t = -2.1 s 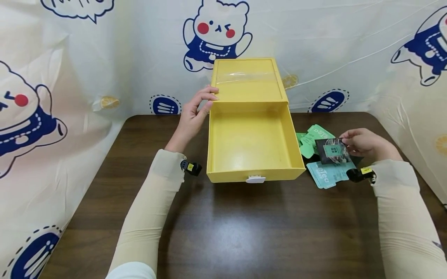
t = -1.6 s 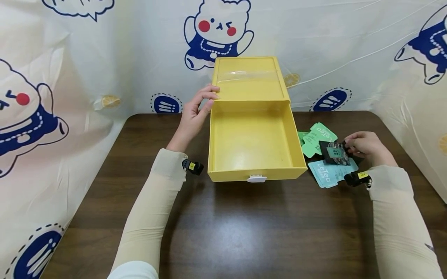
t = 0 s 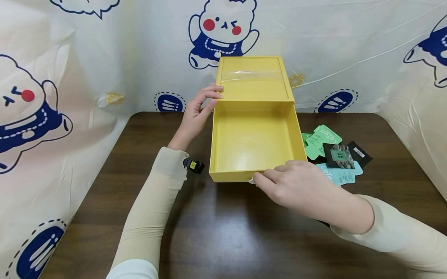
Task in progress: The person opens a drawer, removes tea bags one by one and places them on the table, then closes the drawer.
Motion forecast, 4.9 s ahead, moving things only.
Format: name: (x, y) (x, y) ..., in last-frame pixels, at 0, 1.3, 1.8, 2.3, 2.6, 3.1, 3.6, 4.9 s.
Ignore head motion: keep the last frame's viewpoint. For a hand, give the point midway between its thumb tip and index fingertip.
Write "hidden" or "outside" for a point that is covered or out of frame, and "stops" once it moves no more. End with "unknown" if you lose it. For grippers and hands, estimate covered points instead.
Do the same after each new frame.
yellow drawer with white tab: (257, 144) (248, 114) (248, 112) (255, 111) stops
yellow drawer with white tab: hidden (244, 133) (244, 133) (246, 133) (246, 132) (251, 138) (254, 147) (255, 160)
right hand: (255, 178) (250, 119) (250, 113) (251, 134) (252, 135) (255, 144) (259, 162) (258, 196)

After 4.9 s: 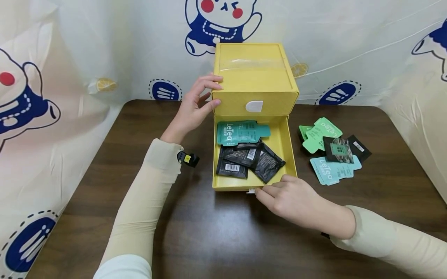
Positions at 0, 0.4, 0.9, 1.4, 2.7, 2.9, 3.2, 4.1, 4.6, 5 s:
teal LeTea tea bag: (242, 133) (242, 133) (242, 133) (230, 135) (248, 153) (248, 153) (248, 152) (302, 125) (330, 130) (332, 140)
right hand: (255, 193) (251, 176) (235, 130) (229, 132) (239, 136) (239, 136) (240, 135) (301, 110) (334, 120) (337, 135)

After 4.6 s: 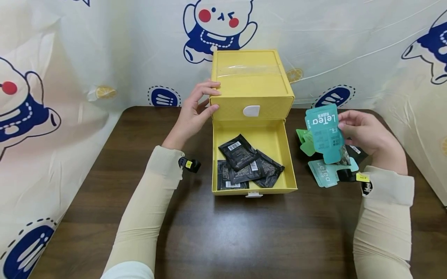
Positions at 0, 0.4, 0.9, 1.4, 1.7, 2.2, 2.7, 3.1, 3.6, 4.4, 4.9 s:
teal LeTea tea bag: (325, 132) (328, 142) (324, 152) (317, 156) stops
black tea bag with barcode: (238, 152) (238, 152) (238, 152) (238, 152) (238, 152) (238, 152) (237, 153) (235, 150) (234, 155) (238, 168) (249, 173)
right hand: (329, 123) (333, 137) (337, 139) (323, 124) (301, 115) (253, 125) (232, 134) (228, 142) (229, 148) (221, 151) (225, 164)

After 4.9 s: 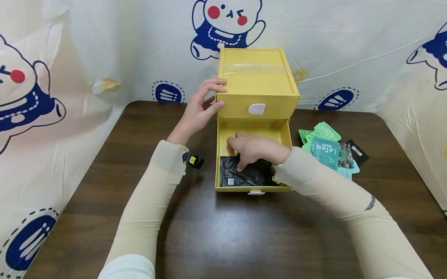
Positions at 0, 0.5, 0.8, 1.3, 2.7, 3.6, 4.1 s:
black tea bag with barcode: (253, 170) (254, 167) (255, 163) (276, 148) hidden (331, 140) (331, 140)
right hand: (228, 162) (236, 158) (240, 151) (263, 130) unknown

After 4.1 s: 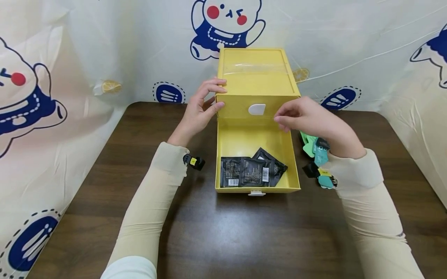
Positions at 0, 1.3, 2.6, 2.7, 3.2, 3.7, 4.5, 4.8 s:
black tea bag with barcode: (233, 172) (233, 171) (239, 158) (240, 156) (253, 136) (292, 121) (326, 126) (326, 132)
right hand: (269, 121) (219, 154) (228, 140) (230, 136) (248, 114) (291, 100) (329, 114) (331, 121)

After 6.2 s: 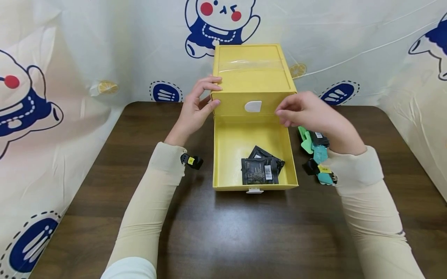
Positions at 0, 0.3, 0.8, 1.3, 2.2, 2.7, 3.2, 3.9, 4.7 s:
black tea bag with barcode: (259, 171) (259, 171) (259, 171) (259, 171) (257, 171) (257, 166) (267, 146) (309, 132) (325, 129)
right hand: (271, 114) (249, 129) (239, 146) (237, 155) (238, 160) (240, 150) (255, 126) (306, 112) (328, 114)

